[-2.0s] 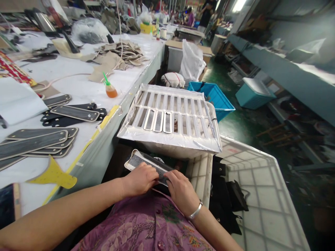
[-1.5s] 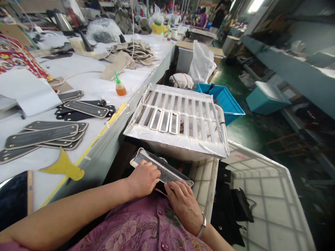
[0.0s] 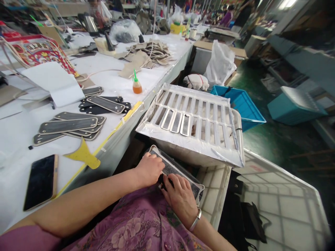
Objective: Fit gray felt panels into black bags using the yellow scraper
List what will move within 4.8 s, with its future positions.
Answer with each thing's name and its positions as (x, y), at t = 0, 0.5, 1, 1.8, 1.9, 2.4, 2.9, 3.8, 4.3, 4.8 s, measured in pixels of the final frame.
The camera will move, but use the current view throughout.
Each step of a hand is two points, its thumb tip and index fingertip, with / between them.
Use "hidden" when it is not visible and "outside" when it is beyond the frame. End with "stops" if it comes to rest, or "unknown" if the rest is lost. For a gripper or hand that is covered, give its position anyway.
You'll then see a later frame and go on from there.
left hand: (163, 172)/(160, 171) (156, 169)/(152, 169) (155, 166)/(153, 168) (157, 166)/(154, 165) (156, 169)/(154, 166) (155, 165)/(155, 160) (150, 160)/(149, 162) (147, 160)/(151, 145) (148, 160)/(150, 146) (148, 164)/(150, 148)
right hand: (164, 189)/(163, 177) (162, 190)/(162, 176) (157, 189)/(158, 173) (161, 186)/(160, 173) (161, 186)/(160, 172) (157, 185)/(157, 170) (154, 187)/(155, 169) (156, 183)/(153, 166) (149, 181)/(148, 162) (152, 170)/(164, 153)

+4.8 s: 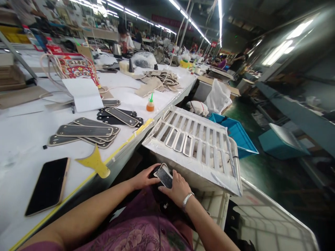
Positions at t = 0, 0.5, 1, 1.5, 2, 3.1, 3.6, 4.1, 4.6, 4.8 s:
black bag with gray felt panel: (178, 195) (177, 188) (175, 193) (172, 187) (177, 191) (178, 194) (184, 198) (191, 204) (191, 204) (188, 199)
yellow scraper: (95, 162) (95, 162) (95, 162) (95, 162) (95, 162) (95, 162) (98, 158) (148, 194) (222, 246) (207, 240)
left hand: (159, 181)/(161, 165) (162, 177)/(166, 163) (162, 182)/(165, 164) (161, 179)/(164, 163) (163, 179)/(165, 163) (132, 190)/(134, 182) (94, 184)/(95, 163) unknown
right hand: (162, 187)/(172, 171) (159, 183)/(168, 174) (161, 186)/(164, 172) (166, 189)/(169, 168) (172, 196)/(178, 176) (163, 202)/(162, 187) unknown

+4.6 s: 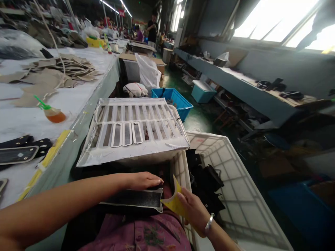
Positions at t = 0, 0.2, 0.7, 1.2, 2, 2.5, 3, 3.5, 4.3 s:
black bag with gray felt panel: (132, 199) (129, 196) (124, 194) (125, 194) (125, 194) (130, 193) (132, 195) (130, 196) (128, 191)
yellow scraper: (177, 201) (170, 204) (164, 196) (165, 195) (160, 205) (179, 166) (168, 171) (186, 169) (170, 204)
left hand: (161, 183)/(166, 184) (166, 179)/(169, 192) (160, 165)/(165, 189) (161, 172)/(159, 185) (161, 180)/(163, 187) (155, 178)/(157, 183) (153, 183)/(155, 189) (158, 200)/(160, 182) (158, 206)/(167, 176)
right hand: (178, 190)/(174, 188) (173, 192)/(171, 187) (166, 180)/(168, 188) (162, 175)/(166, 181) (161, 182)/(163, 190) (179, 151)/(171, 161) (160, 157)/(155, 172) (186, 161)/(180, 170) (170, 203)/(173, 202)

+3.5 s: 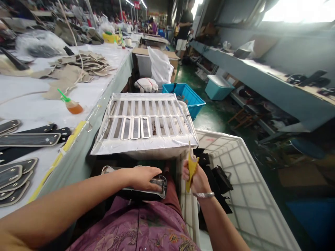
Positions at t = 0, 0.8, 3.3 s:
black bag with gray felt panel: (134, 186) (133, 182) (127, 182)
yellow scraper: (191, 167) (173, 199) (160, 198)
left hand: (160, 193)/(163, 177) (160, 199)/(170, 172) (153, 209)/(162, 176)
right hand: (190, 159)/(184, 167) (172, 198)/(175, 197) (161, 197)/(160, 194)

